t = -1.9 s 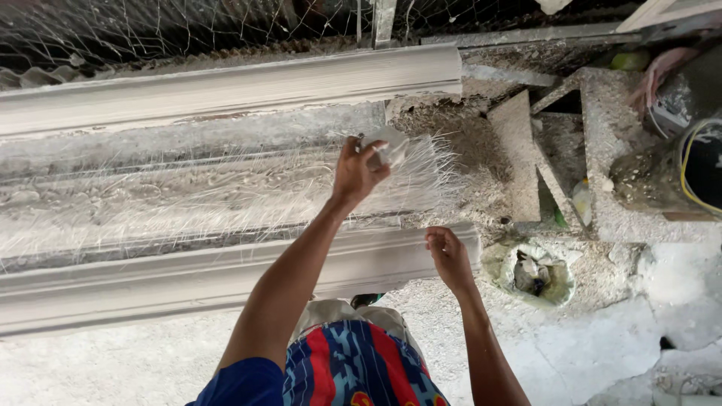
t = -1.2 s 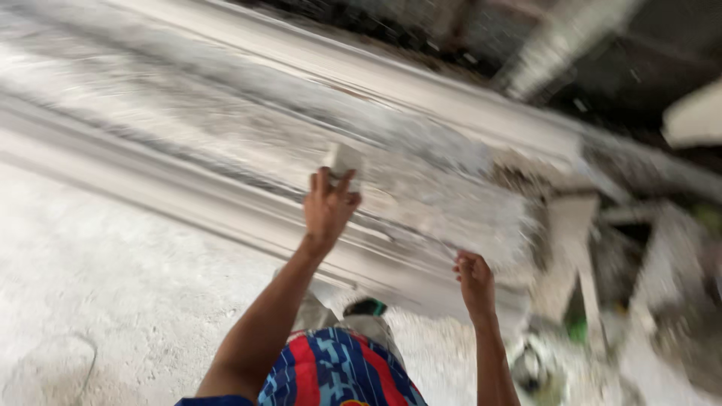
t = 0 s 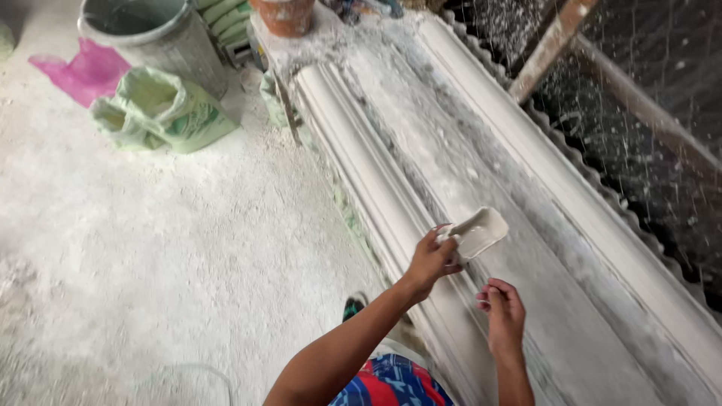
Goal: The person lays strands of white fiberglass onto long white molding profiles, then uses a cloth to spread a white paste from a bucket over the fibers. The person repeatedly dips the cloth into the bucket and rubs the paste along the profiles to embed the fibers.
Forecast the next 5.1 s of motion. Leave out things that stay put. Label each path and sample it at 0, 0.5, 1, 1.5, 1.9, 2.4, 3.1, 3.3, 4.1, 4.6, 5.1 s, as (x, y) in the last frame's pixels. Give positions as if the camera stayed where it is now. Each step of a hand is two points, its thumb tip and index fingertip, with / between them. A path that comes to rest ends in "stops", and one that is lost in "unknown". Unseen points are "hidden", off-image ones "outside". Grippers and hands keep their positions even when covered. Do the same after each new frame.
small plaster-coated plastic scoop tub: (475, 235) (329, 26) (282, 14) (294, 37) outside (374, 57) (372, 72) (381, 82) (494, 218) outside outside
left hand: (456, 240)/(456, 230) (313, 37)/(313, 32) (285, 21)/(289, 4) (286, 25)/(289, 23) outside (357, 45)/(363, 51) (365, 65)/(373, 61) (375, 77)/(384, 69) (489, 212)/(504, 201) (628, 405)/(654, 393) outside
right hand: (497, 291)/(493, 283) (414, 142)/(411, 139) (364, 80)/(363, 80) (388, 101)/(389, 100) (395, 119)/(396, 118) (413, 188)/(415, 186) (401, 184)/(404, 183) (399, 194)/(402, 194) outside outside outside

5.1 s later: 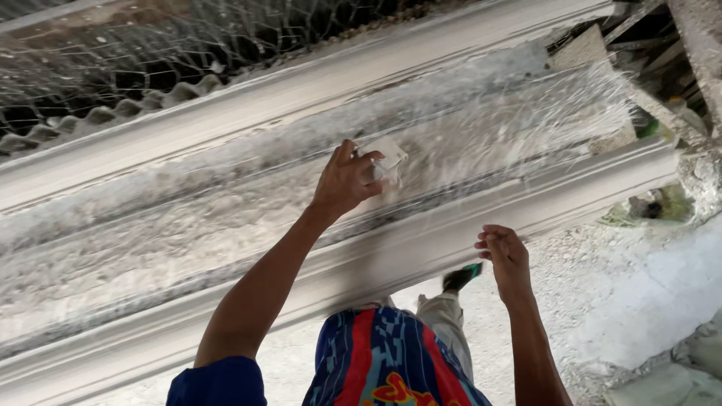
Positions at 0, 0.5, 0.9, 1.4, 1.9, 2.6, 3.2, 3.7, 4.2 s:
small plaster-coated plastic scoop tub: (380, 157) (523, 98) (569, 87) (576, 87) (332, 169) (26, 284) outside outside outside
left hand: (379, 186)/(379, 157) (520, 130)/(530, 103) (571, 114)/(579, 87) (576, 103)/(570, 77) (369, 182)/(350, 165) (66, 290)/(26, 279) outside outside outside
right hand: (490, 237)/(485, 231) (597, 176)/(587, 173) (610, 164)/(600, 162) (609, 151)/(599, 149) (463, 165)/(455, 164) (165, 231)/(164, 228) outside outside outside

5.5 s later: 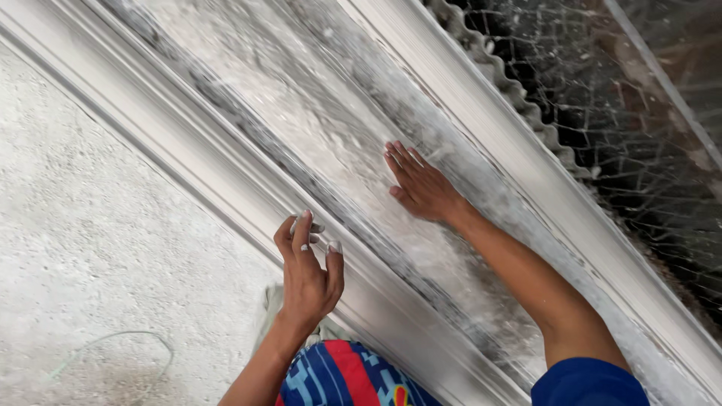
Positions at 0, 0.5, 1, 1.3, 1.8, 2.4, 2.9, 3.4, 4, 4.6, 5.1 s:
left hand: (332, 245)/(307, 212) outside outside outside outside outside outside outside outside (390, 391)/(359, 374) (216, 235)/(177, 201)
right hand: (390, 187)/(389, 151) (521, 313)/(517, 277) outside/(612, 373) outside outside outside outside outside (522, 356)/(535, 327) (398, 241)/(409, 202) (274, 112)/(280, 63)

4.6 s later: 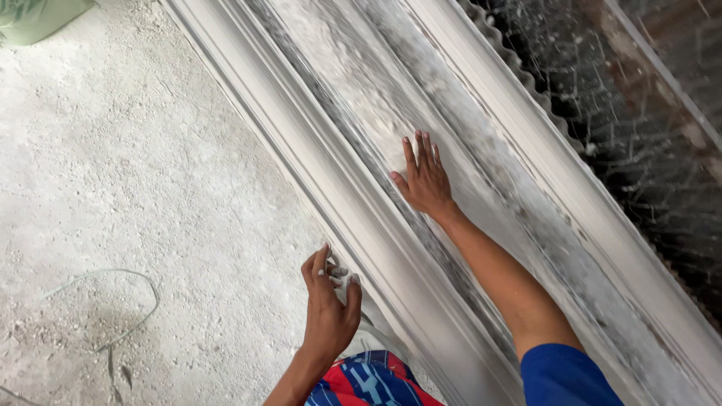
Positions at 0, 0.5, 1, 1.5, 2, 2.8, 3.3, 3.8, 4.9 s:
left hand: (352, 279)/(325, 245) (231, 101)/(209, 67) outside outside outside outside outside outside (328, 13)/(346, 29)
right hand: (390, 174)/(405, 136) (304, 48)/(317, 10) outside outside outside outside outside outside (310, 16)/(343, 41)

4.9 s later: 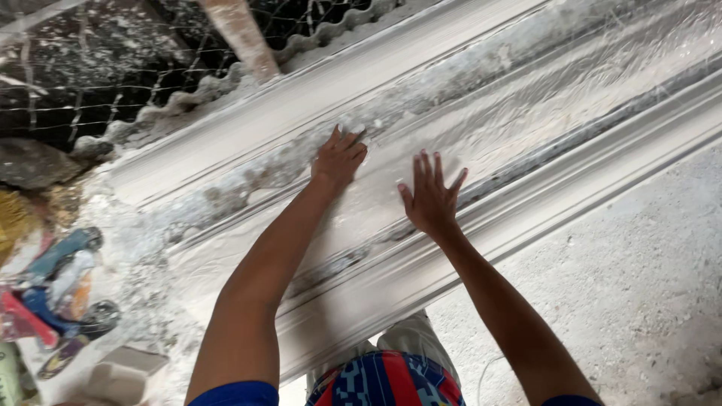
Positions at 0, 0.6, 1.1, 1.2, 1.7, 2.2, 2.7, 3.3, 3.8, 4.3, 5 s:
left hand: (356, 163)/(369, 148) (469, 104)/(482, 88) (564, 65)/(570, 48) (585, 51)/(587, 41) (664, 3)/outside outside outside outside outside outside outside
right hand: (396, 180)/(415, 151) (494, 130)/(511, 103) (613, 68)/(627, 43) (628, 62)/(640, 36) outside outside outside outside outside outside outside

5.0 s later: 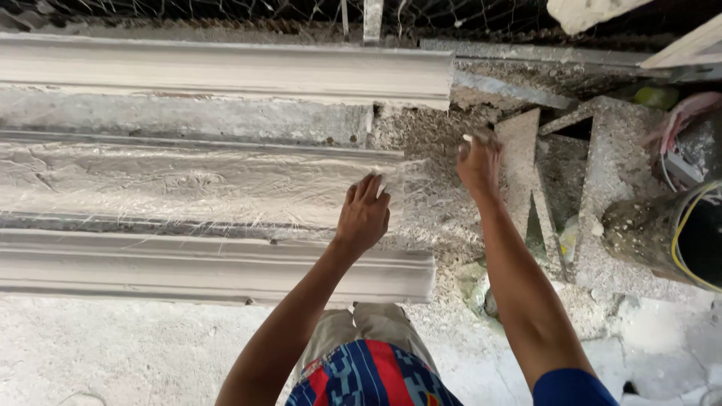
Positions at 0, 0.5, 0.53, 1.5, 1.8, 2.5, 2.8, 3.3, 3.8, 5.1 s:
left hand: (388, 204)/(387, 194) (413, 196)/(415, 160) (414, 192)/(414, 165) (386, 199)/(377, 202) (407, 228)/(398, 198) (388, 206)/(389, 207) (387, 203)/(378, 196) (400, 225)/(392, 198) (392, 246)/(401, 225) (248, 231)/(239, 223)
right hand: (463, 132)/(467, 123) (415, 165)/(412, 174) (417, 170)/(415, 180) (394, 182)/(389, 166) (413, 196)/(421, 190) (395, 210)/(411, 186) (397, 207)/(393, 187) (399, 206)/(398, 193) (407, 204)/(393, 194) (240, 214)/(217, 190)

